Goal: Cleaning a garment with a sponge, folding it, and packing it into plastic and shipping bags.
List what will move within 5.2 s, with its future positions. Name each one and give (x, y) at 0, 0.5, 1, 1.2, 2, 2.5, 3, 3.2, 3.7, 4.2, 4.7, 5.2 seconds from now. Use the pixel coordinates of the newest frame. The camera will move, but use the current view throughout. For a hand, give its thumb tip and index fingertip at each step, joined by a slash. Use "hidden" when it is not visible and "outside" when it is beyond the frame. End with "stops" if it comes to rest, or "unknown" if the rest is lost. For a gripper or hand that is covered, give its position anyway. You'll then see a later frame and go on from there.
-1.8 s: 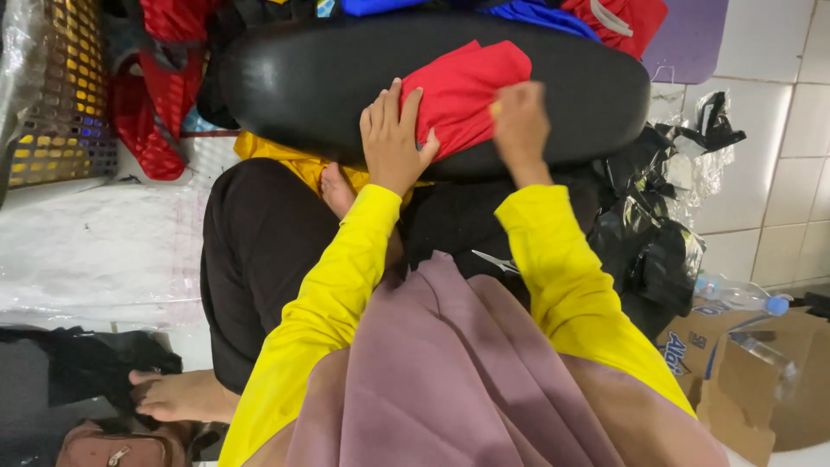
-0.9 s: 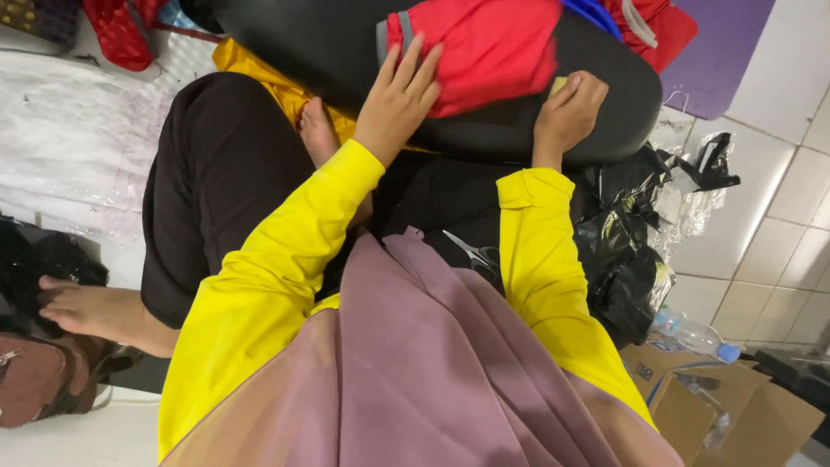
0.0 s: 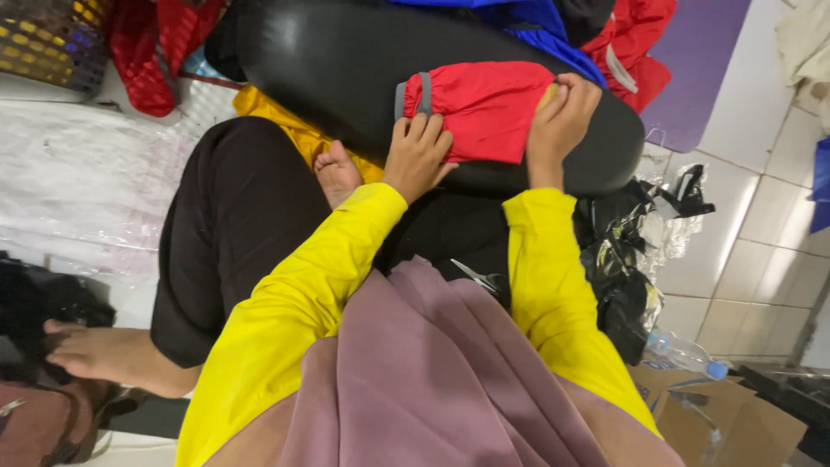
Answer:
red garment with gray trim: (480, 110) (475, 122) (462, 119) (455, 122) (426, 123) (411, 111) (420, 110) (419, 108) (417, 106) (423, 106) (429, 102) (448, 130)
yellow sponge: (549, 96) (556, 129) (542, 165) (535, 183) (451, 170) (450, 146) (448, 116) (495, 89) (458, 83) (479, 101) (499, 116) (517, 131)
left hand: (454, 167)/(444, 140) (438, 132)/(436, 133) (459, 161)/(479, 145) (443, 165)/(451, 151) (404, 124)/(397, 149) (456, 166)/(483, 151) (429, 130)/(427, 81) (424, 121)/(408, 70) (394, 110)/(389, 62) (399, 110)/(391, 64) (431, 128)/(393, 66) (442, 141)/(458, 131)
right hand: (566, 90)/(561, 81) (570, 119)/(574, 107) (518, 148)/(517, 145) (517, 180)/(533, 161) (472, 119)/(459, 145) (454, 119)/(447, 133) (445, 85)/(436, 78) (519, 49)/(515, 57) (469, 65)/(469, 68) (476, 42)/(476, 46) (519, 115)/(521, 115) (516, 134)/(522, 118)

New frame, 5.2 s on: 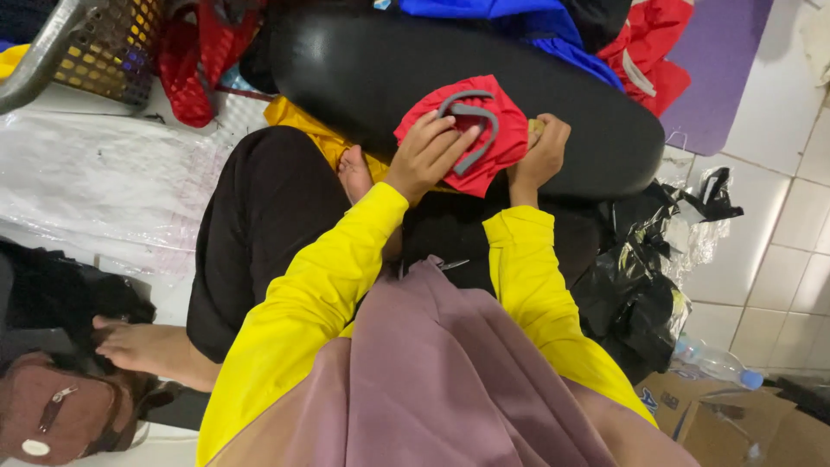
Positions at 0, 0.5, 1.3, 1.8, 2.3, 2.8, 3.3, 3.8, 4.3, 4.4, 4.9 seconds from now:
red garment with gray trim: (467, 132) (466, 142) (460, 145) (480, 155) (520, 164) (508, 173) (503, 175) (500, 170) (503, 170) (506, 173) (524, 181)
yellow sponge: (534, 132) (514, 126) (540, 145) stops
clear plastic bag: hidden hidden hidden hidden hidden (92, 208) (206, 217) (381, 86) stops
left hand: (461, 142)/(476, 132) (482, 175)/(482, 175) (486, 170)/(480, 177) (379, 139)/(382, 135) (169, 239)/(159, 231) (123, 197)/(131, 195) (357, 264)/(361, 194) (433, 158)/(425, 139) (443, 168)/(444, 145) (444, 151)/(439, 147) (444, 143)/(440, 139)
right hand: (534, 135)/(540, 119) (539, 99)/(534, 91) (455, 227)/(475, 159) (485, 180)/(497, 151) (514, 184)/(538, 174) (504, 193)/(511, 187) (502, 194)/(510, 190) (494, 188)/(503, 185) (501, 187)/(509, 183) (502, 189)/(509, 187) (517, 197)/(540, 194)

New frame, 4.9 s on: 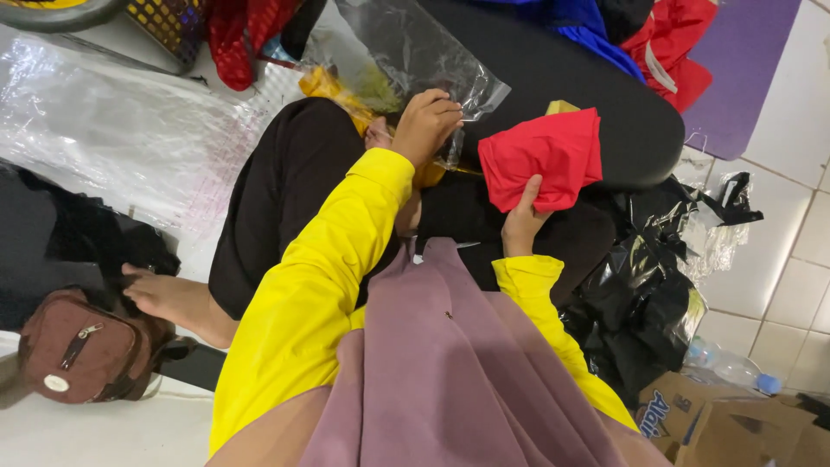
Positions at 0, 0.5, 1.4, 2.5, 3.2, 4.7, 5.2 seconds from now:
red garment with gray trim: (541, 158) (538, 159) (578, 186) (498, 184) (502, 169) (513, 54) (462, 66)
clear plastic bag: (409, 67) (394, 56) (416, 74) (405, 106) (457, 128) (519, 114) (459, 102)
left hand: (465, 120)/(461, 116) (464, 118)/(454, 117) (412, 91)/(430, 80) (491, 158)/(507, 128) (529, 247)/(550, 224) (435, 213)/(446, 150) (451, 112)/(462, 78)
right hand: (533, 172)/(556, 173) (529, 176)/(544, 169) (566, 212)/(585, 186) (478, 198)/(486, 190) (502, 211)/(509, 190) (509, 116)/(534, 54) (432, 203)/(418, 175)

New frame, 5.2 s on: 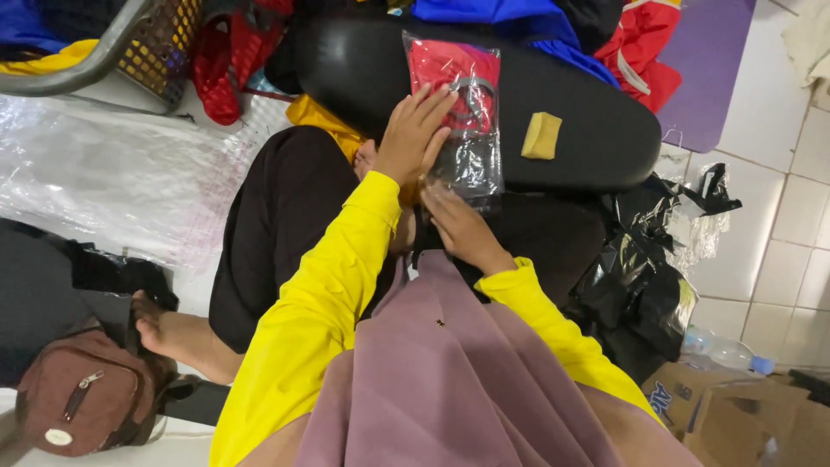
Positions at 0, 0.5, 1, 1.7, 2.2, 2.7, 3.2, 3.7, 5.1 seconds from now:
red garment with gray trim: (454, 84) (452, 86) (453, 90) (456, 90) (463, 99) (453, 106) (447, 100) (429, 87) (424, 102)
clear plastic bag: (454, 119) (454, 124) (457, 128) (458, 128) (473, 130) (469, 105) (452, 104) (432, 88) (429, 101)
left hand: (446, 129)/(455, 96) (420, 131)/(439, 119) (419, 130)/(440, 119) (433, 132)/(437, 127) (432, 128)/(444, 110) (401, 108)/(404, 107) (404, 112)/(402, 109) (458, 122)/(456, 101) (217, 106)/(208, 98)
right hand: (434, 219)/(419, 193) (504, 159)/(493, 141) (500, 156)/(501, 154) (496, 158)/(496, 158) (535, 159)/(522, 155) (521, 120)/(508, 132) (447, 162)/(452, 153) (425, 94)/(431, 58) (426, 89)/(428, 53)

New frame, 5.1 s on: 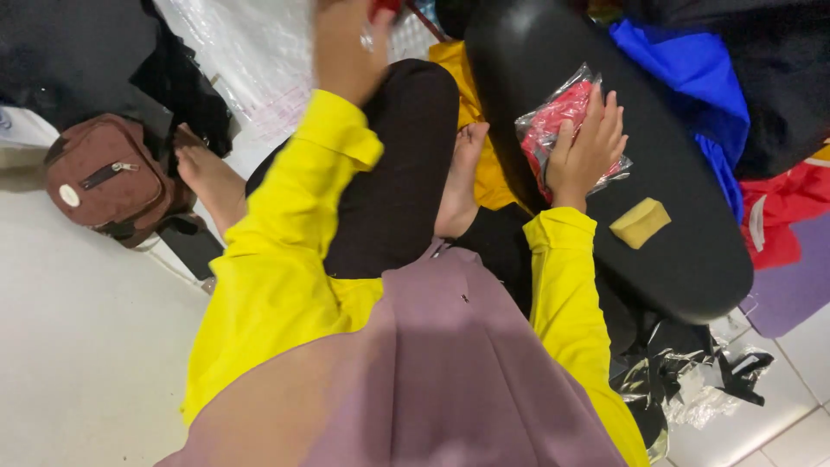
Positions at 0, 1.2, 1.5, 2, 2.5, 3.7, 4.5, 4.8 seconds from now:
red garment with gray trim: (560, 130) (567, 128) (570, 126) (576, 148) (549, 198) (552, 251) (576, 225) (546, 214)
clear plastic bag: (565, 132) (572, 136) (575, 134) (582, 163) (546, 204) (548, 257) (572, 232) (541, 220)
black shipping bag: hidden (90, 21) outside (545, 75) (568, 94) (483, 96) (505, 103) (530, 77)
left hand: (386, 14)/(383, 1) (16, 14)/(21, 21) (306, 82)/(313, 81) (536, 193)/(545, 146) (515, 67)/(495, 27) (537, 120)/(539, 113) (571, 151)/(571, 149) (577, 159)/(576, 159)
right hand: (572, 121)/(597, 89) (572, 122)/(604, 98) (576, 124)/(606, 98) (574, 138)/(601, 115) (569, 169)/(606, 170) (575, 241)/(590, 235) (579, 212)/(620, 215) (539, 198)/(576, 193)

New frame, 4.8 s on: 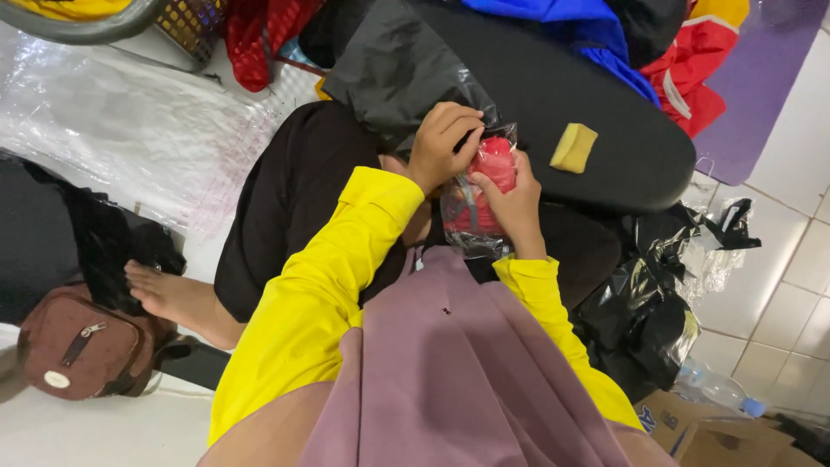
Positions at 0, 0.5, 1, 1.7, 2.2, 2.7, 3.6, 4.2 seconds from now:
red garment with gray trim: (482, 184) (462, 209) (487, 160) (484, 161) (477, 157) (480, 134) (477, 129) hidden
clear plastic bag: (481, 192) (462, 217) (488, 163) (486, 165) (477, 160) (483, 135) (478, 129) hidden
black shipping bag: (405, 78) (450, 61) (494, 57) (492, 56) (490, 56) (490, 40) (492, 47) (482, 64)
left hand: (482, 127)/(481, 127) (500, 151)/(502, 149) (445, 120)/(434, 114) (473, 129)/(473, 141) (457, 124)/(461, 137) (482, 155)/(469, 106) (472, 145)/(464, 144) (471, 170)/(471, 170)
right hand: (469, 174)/(499, 153) (481, 167)/(481, 149) (506, 124)/(508, 118) (513, 124)/(543, 120) (505, 142)/(510, 124) (500, 129)/(503, 109) (466, 163)/(474, 132) (473, 123)/(477, 138)

